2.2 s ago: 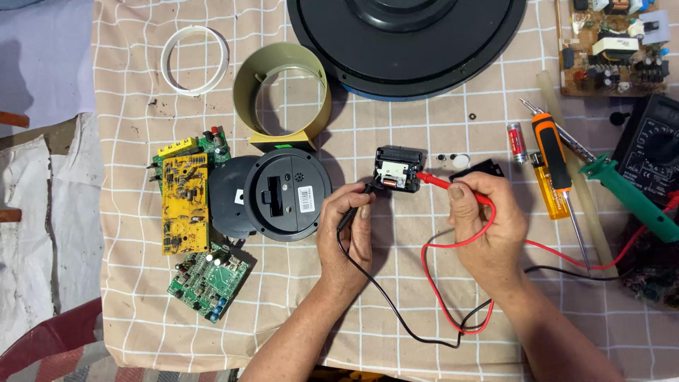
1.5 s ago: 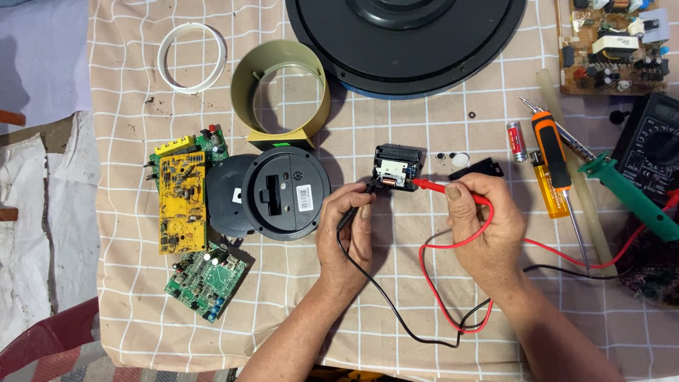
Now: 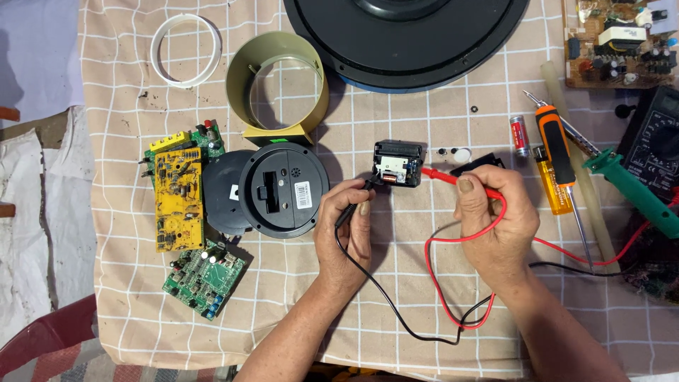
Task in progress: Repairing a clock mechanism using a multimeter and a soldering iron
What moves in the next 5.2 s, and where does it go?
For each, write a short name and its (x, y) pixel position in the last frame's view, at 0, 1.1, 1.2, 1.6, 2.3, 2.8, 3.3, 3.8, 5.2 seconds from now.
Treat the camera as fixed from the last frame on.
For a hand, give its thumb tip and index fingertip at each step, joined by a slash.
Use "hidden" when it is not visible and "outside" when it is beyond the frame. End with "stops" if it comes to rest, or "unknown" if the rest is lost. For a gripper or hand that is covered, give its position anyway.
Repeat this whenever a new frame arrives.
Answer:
black multimeter probe: (354, 203) (351, 209) (349, 211) stops
right hand: (466, 175)/(467, 174) (455, 182)/(457, 177) (454, 183)/(455, 180) (454, 186)/(459, 182) (456, 182)/(458, 179) (455, 183)/(455, 181) (461, 182)/(461, 181) (462, 179)/(461, 180) (457, 186)/(456, 184)

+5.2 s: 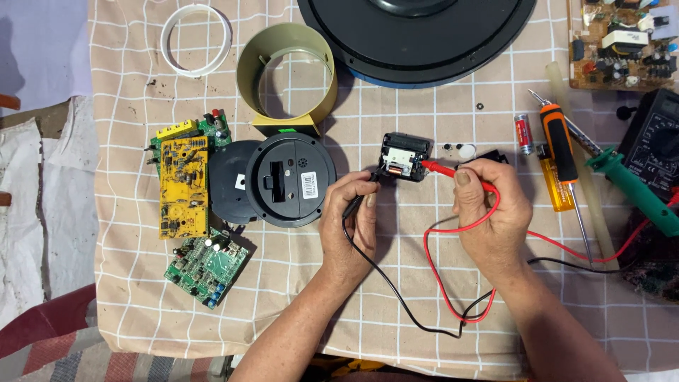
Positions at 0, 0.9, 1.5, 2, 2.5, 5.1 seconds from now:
red multimeter probe: (454, 174) (461, 171) (440, 200) (475, 265) (587, 229) hidden
black multimeter probe: (359, 196) (362, 194) (384, 218) (445, 240) (546, 219) hidden
left hand: (368, 193)/(371, 186) (370, 191)/(372, 186) (390, 224)/(386, 199) (461, 270)/(454, 247) (477, 315)/(490, 285) (350, 217)/(363, 176)
right hand: (465, 171)/(463, 170) (473, 166)/(470, 167) (430, 228)/(435, 211) (456, 309)/(460, 280) (581, 252)/(584, 229) (471, 222)/(473, 186)

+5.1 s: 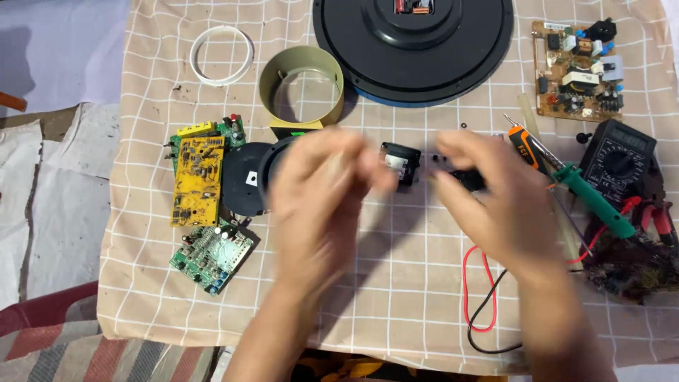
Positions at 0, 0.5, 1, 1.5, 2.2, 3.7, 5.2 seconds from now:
small black clock mechanism: (400, 163) (406, 168) (406, 163) (413, 174) (398, 174) (386, 170) (383, 169)
left hand: (343, 195)/(355, 165) (395, 149)/(401, 136) (367, 146)/(372, 130) (371, 149)/(423, 165) (372, 150)/(416, 160) (356, 149)/(406, 151) (357, 149)/(402, 153)
right hand: (445, 218)/(446, 188) (401, 200)/(405, 141) (410, 190)/(415, 135) (414, 199)/(427, 147) (420, 182)/(424, 155) (548, 137)/(551, 127) (575, 180)/(579, 162)

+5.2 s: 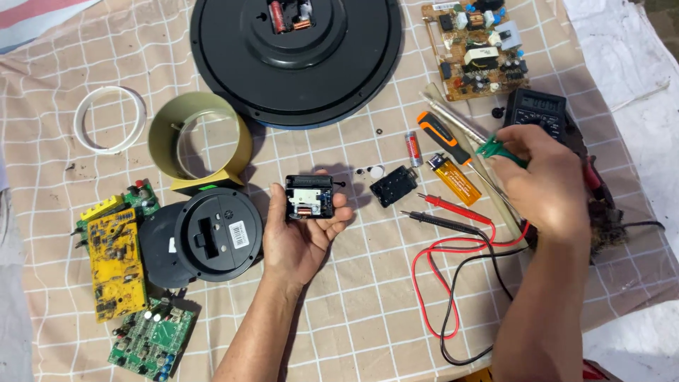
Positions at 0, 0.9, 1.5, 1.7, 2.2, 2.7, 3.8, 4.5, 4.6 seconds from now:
green-handled soldering iron: (501, 153) (548, 141) (525, 152) (407, 197) (474, 157) (497, 171) (604, 153) (482, 180) (453, 163)
right hand: (497, 158)/(498, 139) (559, 133)/(547, 107) (562, 137)/(531, 85) (422, 220)/(420, 160) (487, 171)/(476, 138) (500, 180)/(506, 155) (622, 144)/(617, 121) (514, 210)/(475, 148) (447, 167)/(443, 141)

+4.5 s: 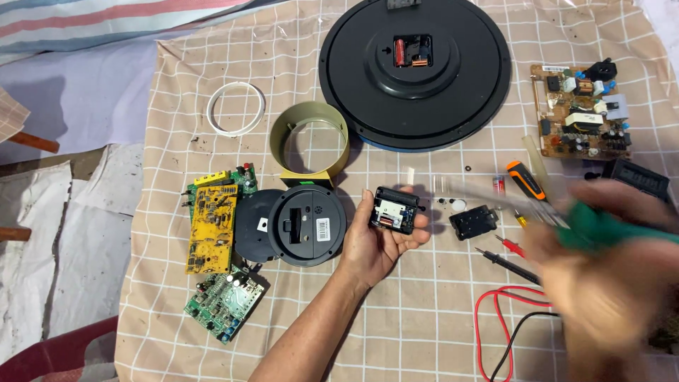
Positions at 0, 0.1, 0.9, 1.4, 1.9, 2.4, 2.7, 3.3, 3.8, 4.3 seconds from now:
green-handled soldering iron: (594, 228) (564, 207) (570, 241) (564, 237) (562, 251) (555, 246) (554, 245) (551, 243) stops
left hand: (366, 189)/(409, 189) (366, 190)/(408, 189) (371, 190)/(414, 191) (373, 193)/(418, 195) (374, 194)/(420, 197) stops
right hand: (629, 261)/(588, 199) (557, 209)/(553, 186) (591, 222)/(530, 219) (511, 223)/(527, 219) (497, 224)/(515, 235) (492, 218)/(509, 230) (490, 218)/(509, 231) (489, 218)/(507, 231) (489, 217)/(507, 231) (484, 220)/(503, 231)

